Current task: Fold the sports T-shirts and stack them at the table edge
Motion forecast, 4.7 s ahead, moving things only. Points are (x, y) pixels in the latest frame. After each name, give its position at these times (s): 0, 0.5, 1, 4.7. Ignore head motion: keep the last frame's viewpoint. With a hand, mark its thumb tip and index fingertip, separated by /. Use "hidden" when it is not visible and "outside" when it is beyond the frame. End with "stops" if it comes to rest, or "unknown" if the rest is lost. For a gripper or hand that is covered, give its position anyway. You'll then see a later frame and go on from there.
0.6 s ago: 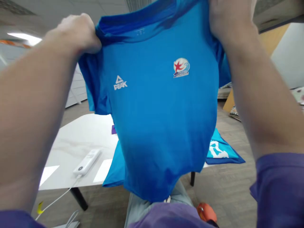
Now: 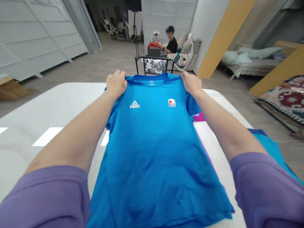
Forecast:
blue T-shirt with white PEAK logo: (154, 149) (151, 156) stops
turquoise T-shirt with green logo: (273, 151) (273, 151) (282, 178) (149, 146)
left hand: (126, 80)/(125, 78) (130, 89)/(126, 84) (234, 126)/(222, 123) (111, 70)/(107, 74)
right hand: (182, 78)/(182, 78) (208, 89)/(209, 88) (264, 140)/(263, 138) (193, 56)/(200, 60)

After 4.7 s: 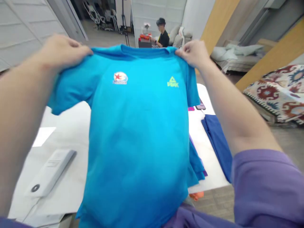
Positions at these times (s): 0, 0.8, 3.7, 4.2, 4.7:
turquoise T-shirt with green logo: (140, 130) (194, 158) stops
dark blue polo shirt: (219, 142) (243, 149) (142, 150) (141, 149) (142, 158)
left hand: (100, 63)/(96, 67) (201, 109)/(196, 108) unknown
right hand: (176, 52)/(183, 56) (234, 120)/(235, 120) (171, 104)/(174, 104) (186, 87)/(187, 86) (176, 153)/(184, 155)

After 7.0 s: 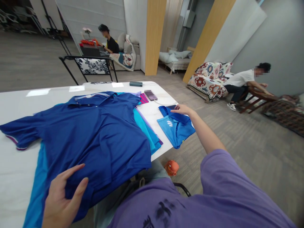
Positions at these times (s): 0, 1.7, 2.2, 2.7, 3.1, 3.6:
blue Yantai Marathon T-shirt: (177, 125) hidden (90, 122) (88, 137) (95, 150) (92, 140)

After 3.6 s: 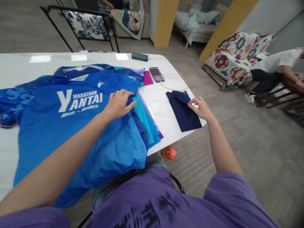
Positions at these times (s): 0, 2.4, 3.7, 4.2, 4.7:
turquoise T-shirt with green logo: (145, 120) (145, 120) (145, 120) (48, 78) (35, 78)
dark blue polo shirt: (85, 69) (85, 69) (85, 69) outside outside
blue Yantai Marathon T-shirt: (81, 127) (81, 127) (81, 127) (12, 54) outside
navy T-shirt with patterned shoulders: (184, 110) (69, 112) (38, 102) (2, 101) outside
lavender T-shirt: (140, 72) (140, 72) (140, 72) (65, 43) (55, 43)
pink and purple striped T-shirt: (147, 78) (147, 78) (147, 78) (82, 54) (74, 54)
left hand: (135, 102)/(134, 95) outside outside outside outside
right hand: (189, 106)/(189, 106) (54, 40)/(76, 38) (14, 87)/(12, 71) outside (14, 96)/(13, 82)

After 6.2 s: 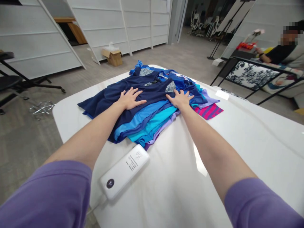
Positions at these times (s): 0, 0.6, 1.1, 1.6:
turquoise T-shirt with green logo: (154, 125) (161, 118) hidden hidden
dark blue polo shirt: (173, 76) (182, 75) hidden hidden
navy T-shirt with patterned shoulders: (126, 98) (137, 100) hidden hidden
pink and purple striped T-shirt: (209, 111) (203, 109) stops
left hand: (145, 101)/(142, 91) (203, 117)/(199, 97) outside/(301, 190) outside/(295, 194)
right hand: (167, 94)/(176, 90) (290, 207)/(291, 187) outside outside

